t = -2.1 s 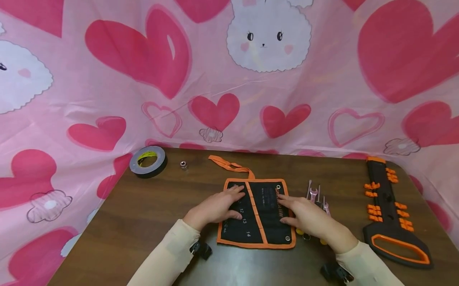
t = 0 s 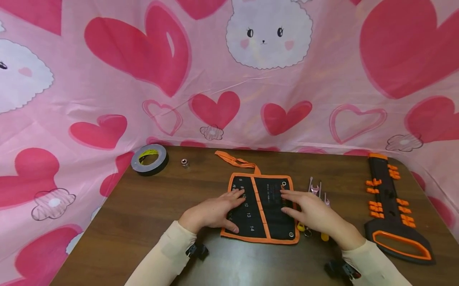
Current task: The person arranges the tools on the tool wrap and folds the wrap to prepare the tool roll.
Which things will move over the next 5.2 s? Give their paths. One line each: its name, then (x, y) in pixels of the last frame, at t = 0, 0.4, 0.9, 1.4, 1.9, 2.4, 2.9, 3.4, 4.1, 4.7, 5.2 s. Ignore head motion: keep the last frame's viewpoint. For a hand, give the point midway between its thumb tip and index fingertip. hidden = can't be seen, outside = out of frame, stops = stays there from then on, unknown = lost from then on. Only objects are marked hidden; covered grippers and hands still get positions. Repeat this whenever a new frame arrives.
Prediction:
large black screwdriver with yellow end: (302, 225) (302, 225) (302, 225) (302, 225) (300, 207) (299, 206) (298, 205) (302, 202) (308, 199) (305, 199) (302, 201)
right hand: (281, 205) (295, 202) (304, 206) (308, 214) (304, 219) (301, 217) (303, 217) (311, 211) (318, 207) stops

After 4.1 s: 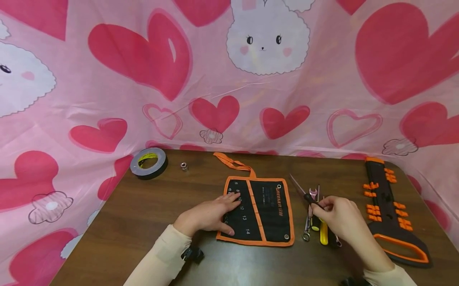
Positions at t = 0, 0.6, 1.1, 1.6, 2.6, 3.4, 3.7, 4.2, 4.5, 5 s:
large black screwdriver with yellow end: (308, 199) (306, 199) (304, 201) (303, 204) (302, 219) (303, 227) (301, 227) (296, 228) (292, 228) (287, 229)
right hand: (317, 210) (318, 207) (318, 207) (318, 207) (321, 219) (323, 225) (320, 225) (312, 228) (308, 229) (303, 232)

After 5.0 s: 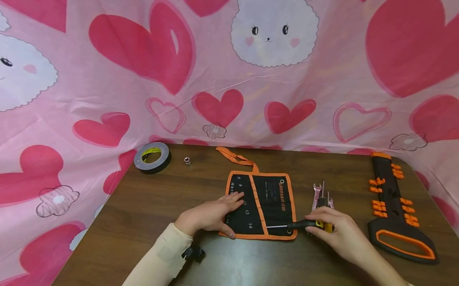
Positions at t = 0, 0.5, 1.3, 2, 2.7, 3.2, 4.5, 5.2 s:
large black screwdriver with yellow end: (292, 225) (288, 226) (282, 227) (281, 228) (278, 227) stops
right hand: (308, 228) (301, 228) (289, 230) (287, 232) (283, 231) (281, 233) (276, 231) (285, 224)

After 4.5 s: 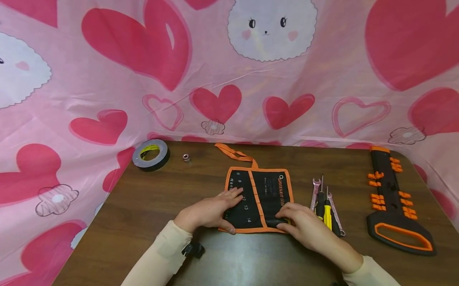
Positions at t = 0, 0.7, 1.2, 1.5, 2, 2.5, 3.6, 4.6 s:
right hand: (275, 227) (284, 219) (296, 213) (303, 210) (318, 205) (323, 206) (321, 205) (319, 208)

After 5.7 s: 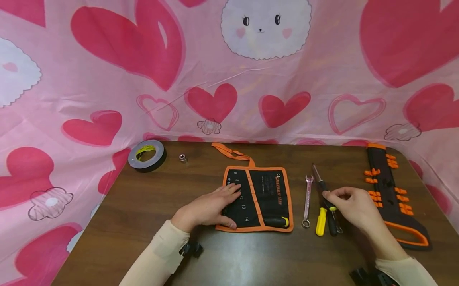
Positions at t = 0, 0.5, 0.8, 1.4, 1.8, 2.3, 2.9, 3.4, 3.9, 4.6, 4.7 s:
small black screwdriver with yellow accents: (323, 189) (320, 186) (317, 185) (315, 186) (311, 189) (304, 196) (298, 200) (293, 201) (287, 205) (280, 207) (278, 207)
right hand: (331, 196) (328, 196) (327, 195) (326, 191) (322, 190) (317, 192) (309, 197) (306, 200) (300, 208) (291, 211) (289, 210)

